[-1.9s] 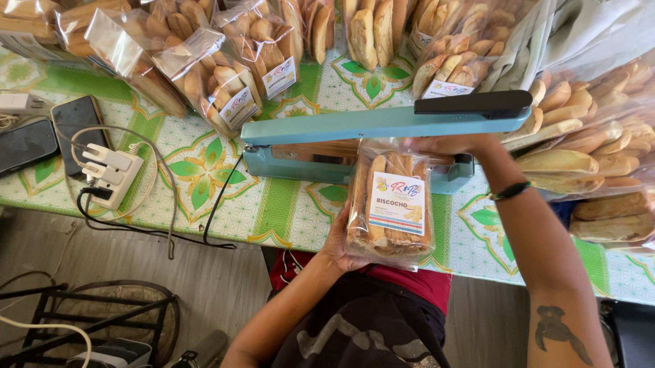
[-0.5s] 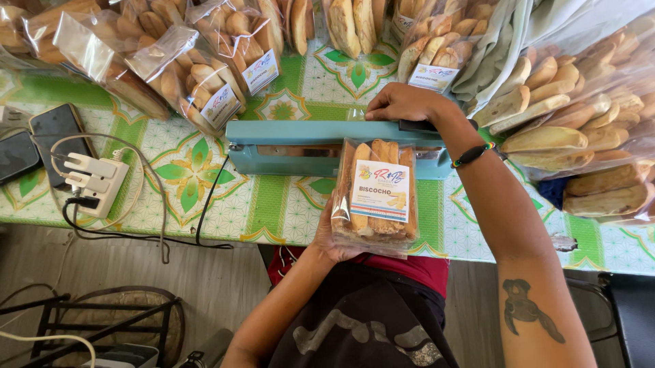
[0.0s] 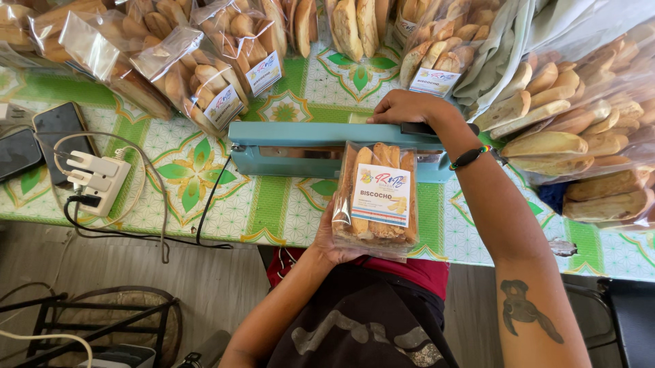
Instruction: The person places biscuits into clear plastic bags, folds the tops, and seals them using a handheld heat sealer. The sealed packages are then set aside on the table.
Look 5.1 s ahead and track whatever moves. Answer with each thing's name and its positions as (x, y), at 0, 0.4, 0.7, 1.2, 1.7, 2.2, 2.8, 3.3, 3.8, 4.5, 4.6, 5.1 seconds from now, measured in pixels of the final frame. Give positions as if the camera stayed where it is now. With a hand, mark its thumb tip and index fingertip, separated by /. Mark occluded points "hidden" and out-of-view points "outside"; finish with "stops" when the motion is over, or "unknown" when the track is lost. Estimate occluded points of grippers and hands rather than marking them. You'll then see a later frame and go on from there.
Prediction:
teal heat sealer: (343, 144) (343, 143) (343, 144) (343, 143) (343, 143) (343, 144) (355, 133) stops
clear labeled bag of biscuits: (377, 197) (376, 198) (376, 198) (376, 198) (376, 199) (375, 198) (379, 217) (364, 202) (359, 205) (362, 206) (362, 206) (363, 215)
left hand: (327, 194)/(380, 192) (328, 194)/(381, 192) (329, 194)/(380, 192) (330, 194)/(381, 192) (328, 194)/(381, 192) (330, 194)/(381, 192) (334, 216)/(369, 205) (331, 216)/(330, 175) (341, 201)/(335, 200) (372, 222)/(335, 164) stops
right hand: (369, 124)/(376, 125) (368, 124)/(380, 121) (369, 124)/(379, 118) (369, 123)/(380, 118) (369, 123)/(379, 117) (370, 122)/(379, 116) (363, 81)/(369, 64) (370, 184)/(370, 174) (387, 199)/(384, 188) (366, 209)/(355, 169) (373, 206)/(366, 173) (366, 206)/(373, 206)

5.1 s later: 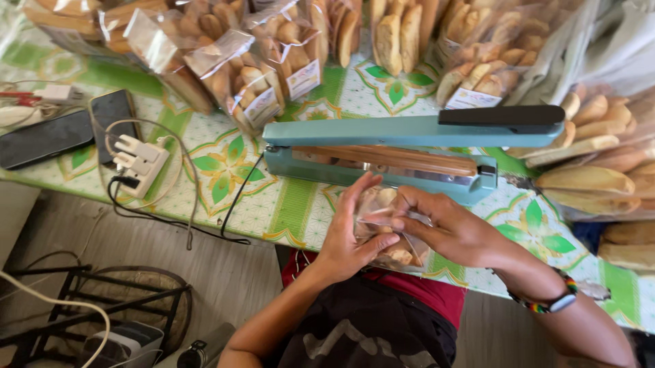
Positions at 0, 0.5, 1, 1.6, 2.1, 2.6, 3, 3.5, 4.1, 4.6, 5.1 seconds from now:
clear labeled bag of biscuits: (391, 230) (385, 244) (194, 168) (200, 131) (207, 99) (214, 100) stops
clear labeled bag of biscuits: (483, 74) (483, 74) (483, 74) (483, 74) (483, 74) (498, 67) (620, 37) (606, 284) (382, 208) (391, 203) (389, 213)
left hand: (396, 238)/(365, 177) (374, 227)/(372, 215) (159, 160)/(162, 164) (212, 140)/(166, 139) (228, 113)/(170, 111) (199, 147)/(146, 153) (189, 164)/(144, 160) (356, 233)/(348, 183) (372, 254)/(339, 171) (371, 238)/(368, 143) (376, 236)/(372, 196)
right hand: (394, 221)/(400, 222) (389, 222)/(395, 218) (459, 205)/(460, 220) (434, 220)/(438, 218) (621, 187)/(612, 193) (531, 32)/(541, 31) (557, 40)/(564, 56) (595, 137)/(605, 147) (441, 288)/(480, 265) (389, 257)/(431, 187) (386, 243)/(388, 192)

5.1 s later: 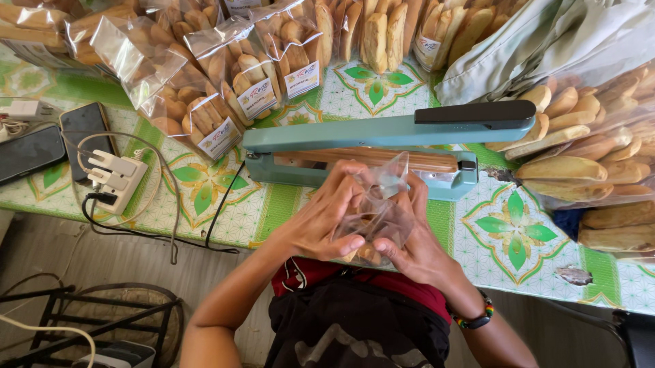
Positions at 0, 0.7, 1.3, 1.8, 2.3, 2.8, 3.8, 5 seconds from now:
left hand: (361, 240)/(356, 200) (348, 233)/(346, 215) (354, 221)/(351, 214) (339, 217)/(341, 207) (349, 222)/(343, 217) (343, 218)/(349, 214) (351, 222)/(359, 211) (366, 219)/(367, 211)
right hand: (372, 246)/(372, 194) (380, 241)/(370, 208) (384, 225)/(373, 212) (397, 220)/(399, 215) (392, 221)/(394, 216) (382, 218)/(379, 209) (404, 229)/(393, 209) (382, 219)/(380, 211)

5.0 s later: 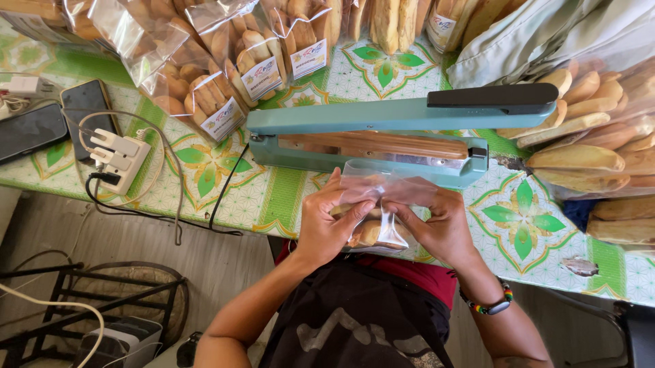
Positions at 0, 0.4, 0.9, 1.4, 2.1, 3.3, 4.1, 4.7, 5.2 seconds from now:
teal heat sealer: (379, 135) (379, 135) (379, 135) (379, 135) (379, 135) (379, 135) (366, 138) stops
clear labeled bag of biscuits: (375, 210) (377, 208) (375, 211) (373, 217) (397, 230) (411, 192) (403, 191) stops
left hand: (373, 205)/(375, 197) (370, 203)/(363, 199) (371, 207)/(348, 174) (363, 215)/(344, 182) (343, 215)/(396, 211) (364, 182)/(400, 184) (357, 177)/(395, 179) (355, 177)/(392, 176) (351, 174)/(396, 177)
right hand: (389, 206)/(387, 197) (393, 205)/(425, 198) (382, 205)/(415, 175) (388, 221)/(384, 208) (413, 169)/(411, 163) (550, 31)/(518, 44) (395, 117)/(399, 120) (395, 114)/(405, 116) (403, 117)/(413, 111)

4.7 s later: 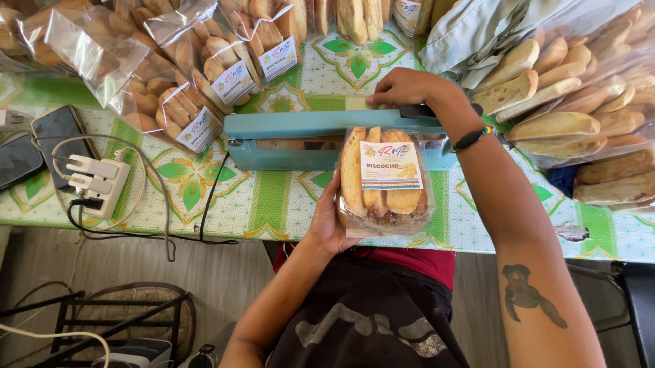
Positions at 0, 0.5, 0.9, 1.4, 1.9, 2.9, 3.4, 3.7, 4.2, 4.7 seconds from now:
teal heat sealer: (341, 134) (341, 132) (340, 132) (340, 133) (340, 133) (345, 128) (358, 123) stops
clear labeled bag of biscuits: (383, 179) (385, 178) (385, 179) (386, 180) (386, 180) (381, 181) (366, 223) (357, 181) (349, 183) (364, 190)
left hand: (335, 171)/(372, 166) (331, 170)/(376, 167) (333, 177)/(375, 174) (327, 175)/(382, 175) (332, 172)/(383, 171) (333, 174)/(381, 173) (324, 225)/(351, 173) (333, 218)/(319, 154) (334, 190)/(338, 185) (336, 192)/(337, 194)
right hand: (370, 105)/(380, 105) (379, 107)/(389, 99) (379, 106)/(390, 99) (378, 105)/(390, 100) (378, 106)/(390, 99) (378, 69)/(384, 62) (373, 165)/(369, 149) (370, 180)/(370, 170) (389, 185)/(387, 176) (397, 193)/(403, 186)

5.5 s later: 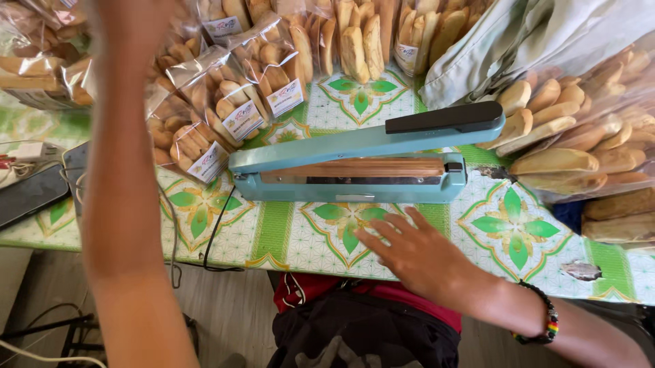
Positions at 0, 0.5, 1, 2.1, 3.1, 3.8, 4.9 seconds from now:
clear labeled bag of biscuits: (262, 133) (177, 32) (177, 32) (177, 32) hidden hidden hidden
clear labeled bag of biscuits: (361, 41) (365, 33) hidden (351, 209) (287, 242) (358, 238) (374, 241)
left hand: (169, 9)/(166, 7) outside unknown
right hand: (384, 265)/(355, 235) (391, 269)/(375, 231) (398, 251)/(387, 209) (359, 264)/(367, 221) (305, 196)/(309, 194) (413, 257)/(381, 217) (388, 275)/(356, 244)

